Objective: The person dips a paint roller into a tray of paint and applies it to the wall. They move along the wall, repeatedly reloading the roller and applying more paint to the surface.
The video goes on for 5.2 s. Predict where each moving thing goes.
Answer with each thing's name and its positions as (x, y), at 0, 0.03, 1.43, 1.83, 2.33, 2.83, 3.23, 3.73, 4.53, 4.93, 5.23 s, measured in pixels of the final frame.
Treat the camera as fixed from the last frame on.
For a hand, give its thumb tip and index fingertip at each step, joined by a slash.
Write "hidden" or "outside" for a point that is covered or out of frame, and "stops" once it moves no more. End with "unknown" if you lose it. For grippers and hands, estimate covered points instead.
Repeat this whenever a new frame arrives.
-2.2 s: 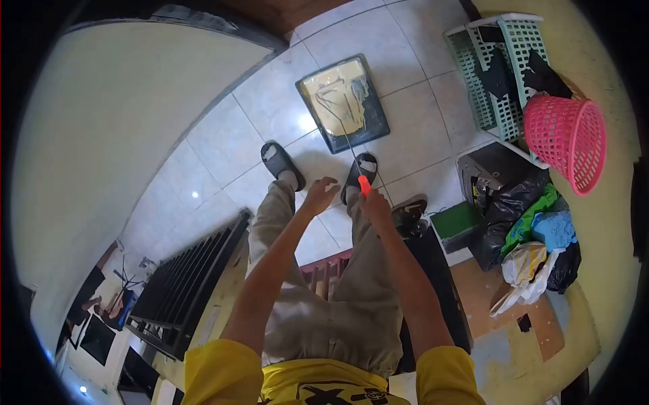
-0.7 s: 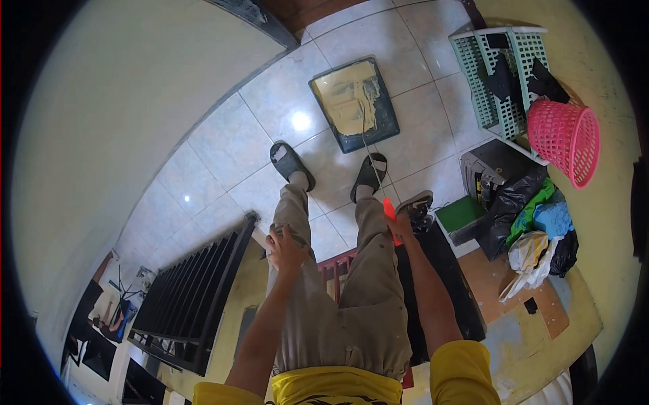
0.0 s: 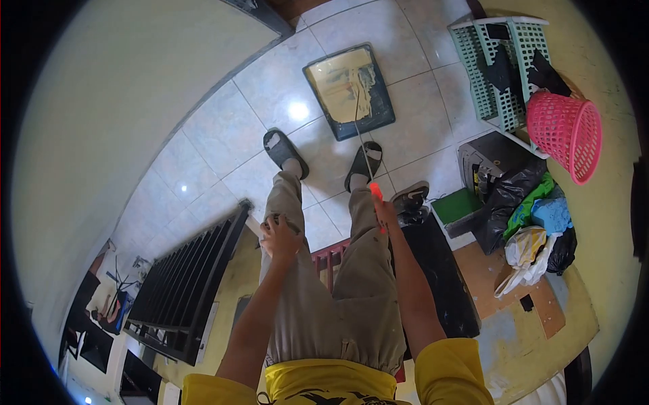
paint roller with orange handle: (364, 151) (364, 151) (376, 157) (379, 167) (405, 239) (300, 314) (184, 346) (131, 351) (94, 316) (90, 305) (88, 305)
left hand: (299, 235)/(281, 216) (299, 235)/(282, 216) (304, 234)/(285, 217) (280, 230)/(260, 217) outside/(319, 394) outside (219, 381)/(220, 378) (156, 376)/(156, 372) (120, 331)/(122, 328) (119, 319)/(118, 314) (116, 319)/(115, 316)
right hand: (373, 196)/(375, 212) (373, 195)/(376, 210) (390, 190)/(396, 208) (391, 208)/(400, 220) (415, 257)/(430, 265) (349, 325)/(367, 330) (225, 364)/(243, 366) (141, 358)/(146, 359) (89, 314)/(90, 311) (88, 304)/(88, 301) (86, 309)/(87, 305)

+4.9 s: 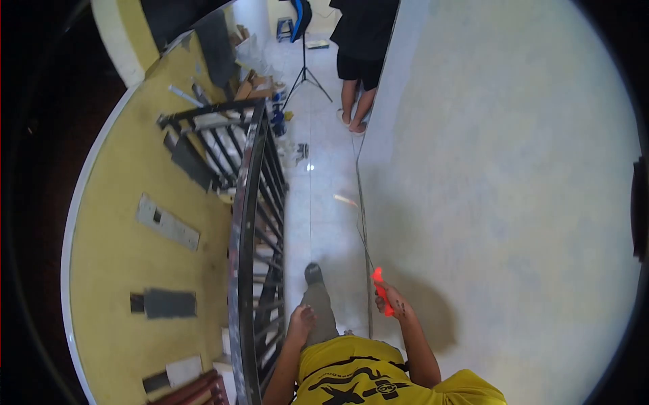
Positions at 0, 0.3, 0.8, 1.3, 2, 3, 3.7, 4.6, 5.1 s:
paint roller with orange handle: (369, 255) (370, 194) (371, 125) (359, 117) (343, 164) (340, 174) (342, 159) (338, 161) (343, 150)
left hand: (302, 306)/(307, 307) (294, 201)/(298, 206) (311, 124)/(313, 126) (325, 118)/(327, 121) (352, 108)/(354, 111) (355, 186)/(349, 183) (356, 170)/(348, 166) (353, 174)/(345, 169) (356, 165)/(348, 158)
right hand: (377, 281)/(377, 293) (375, 224)/(377, 241) (376, 145)/(381, 162) (326, 116)/(317, 125) (321, 153)/(311, 156) (311, 158)/(301, 162) (308, 143)/(300, 148) (310, 141)/(303, 146) (302, 130)/(293, 135)

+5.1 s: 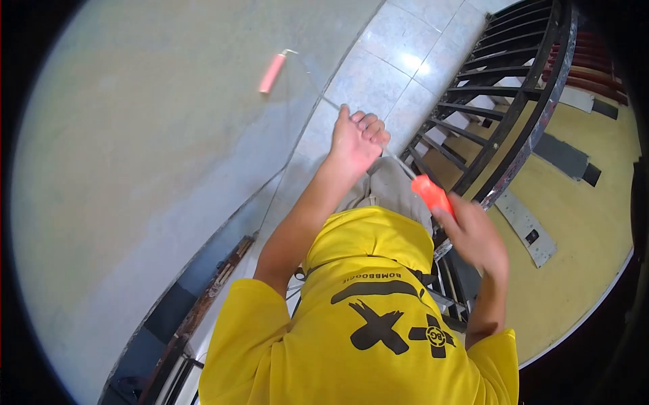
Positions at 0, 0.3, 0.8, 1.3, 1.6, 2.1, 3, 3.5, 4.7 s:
paint roller with orange handle: (365, 135) (357, 115) (358, 126) (390, 122) (397, 120) (392, 105) (351, 84) (359, 89) (344, 98)
left hand: (345, 108)/(358, 121) (342, 94)/(350, 103) (342, 108)/(353, 118) (355, 97)/(374, 108) (359, 91)/(373, 101) (359, 84)/(371, 95) (345, 87)/(344, 87) (349, 91)/(349, 92) (339, 100)/(337, 101)
right hand: (437, 210)/(447, 212) (411, 181)/(427, 187) (429, 192)/(441, 197) (482, 204)/(486, 204) (462, 178)/(464, 178) (460, 170)/(463, 175) (367, 96)/(367, 96) (392, 118)/(396, 115) (357, 106)/(362, 109)

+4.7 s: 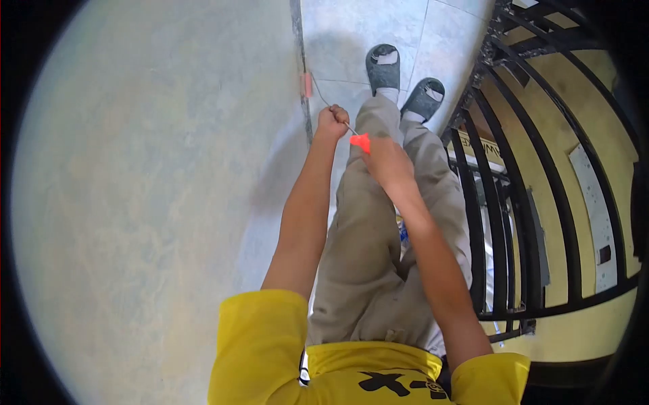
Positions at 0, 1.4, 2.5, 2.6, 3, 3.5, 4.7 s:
paint roller with orange handle: (340, 118) outside (340, 376) (343, 352) (338, 385) (318, 389) (338, 311)
left hand: (335, 103)/(332, 110) (333, 397)/outside (327, 330)/(336, 350) (328, 291)/(336, 314) (324, 350)/(330, 354) (309, 363)/(315, 366) (318, 260)/(325, 268)
right hand: (369, 155)/(379, 151) outside outside (387, 401)/(410, 394) outside outside (366, 356)/(377, 348)

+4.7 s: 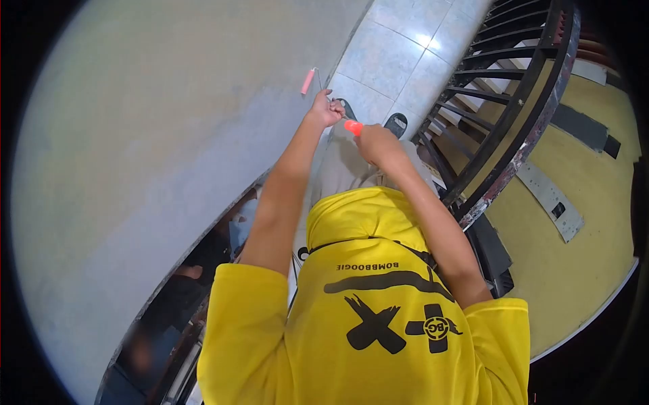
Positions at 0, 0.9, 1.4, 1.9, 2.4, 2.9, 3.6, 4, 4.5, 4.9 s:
paint roller with orange handle: (337, 111) (340, 87) (349, 81) (347, 89) (344, 102) (331, 110) (316, 159) (326, 135) (331, 114) (331, 112)
left hand: (330, 91)/(331, 100) (335, 79)/(336, 85) (338, 80)/(342, 86) (343, 91)/(344, 96) (340, 99)/(340, 102) (328, 103)/(324, 106) (313, 144)/(316, 151) (322, 123)/(322, 127) (328, 113)/(325, 115) (329, 113)/(327, 115)
right hand: (358, 140)/(367, 145) (355, 111)/(364, 116) (366, 105)/(377, 112) (371, 114)/(378, 119) (371, 126)/(376, 125) (352, 125)/(365, 131) (413, 249)/(415, 228) (364, 168)/(374, 166) (346, 121)/(354, 124) (339, 132)/(346, 134)

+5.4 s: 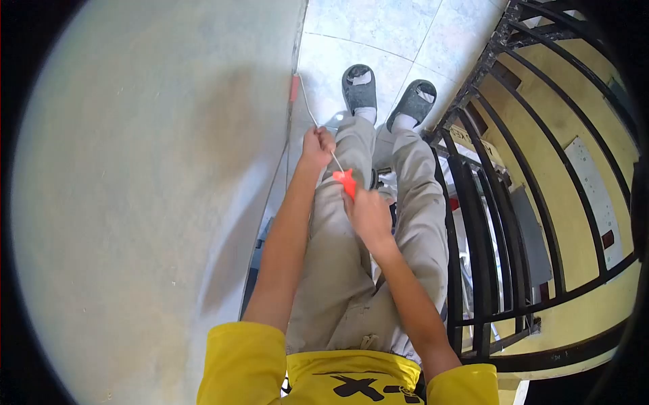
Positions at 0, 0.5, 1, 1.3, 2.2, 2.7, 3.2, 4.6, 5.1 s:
paint roller with orange handle: (327, 145) (334, 136) (348, 288) (348, 329) (341, 369) outside (323, 387) (304, 355) (322, 376)
left hand: (316, 125)/(319, 132) (319, 115)/(328, 123) (331, 244)/(335, 254) (323, 285)/(339, 290) (322, 327)/(329, 328) outside/(300, 402) (276, 323)/(289, 320) (292, 306)/(283, 315) (299, 307)/(291, 313)
right hand: (344, 195)/(359, 192) (363, 184)/(376, 181) (403, 326)/(407, 326) (409, 374)/(424, 361) (396, 404)/(404, 400) outside outside outside outside

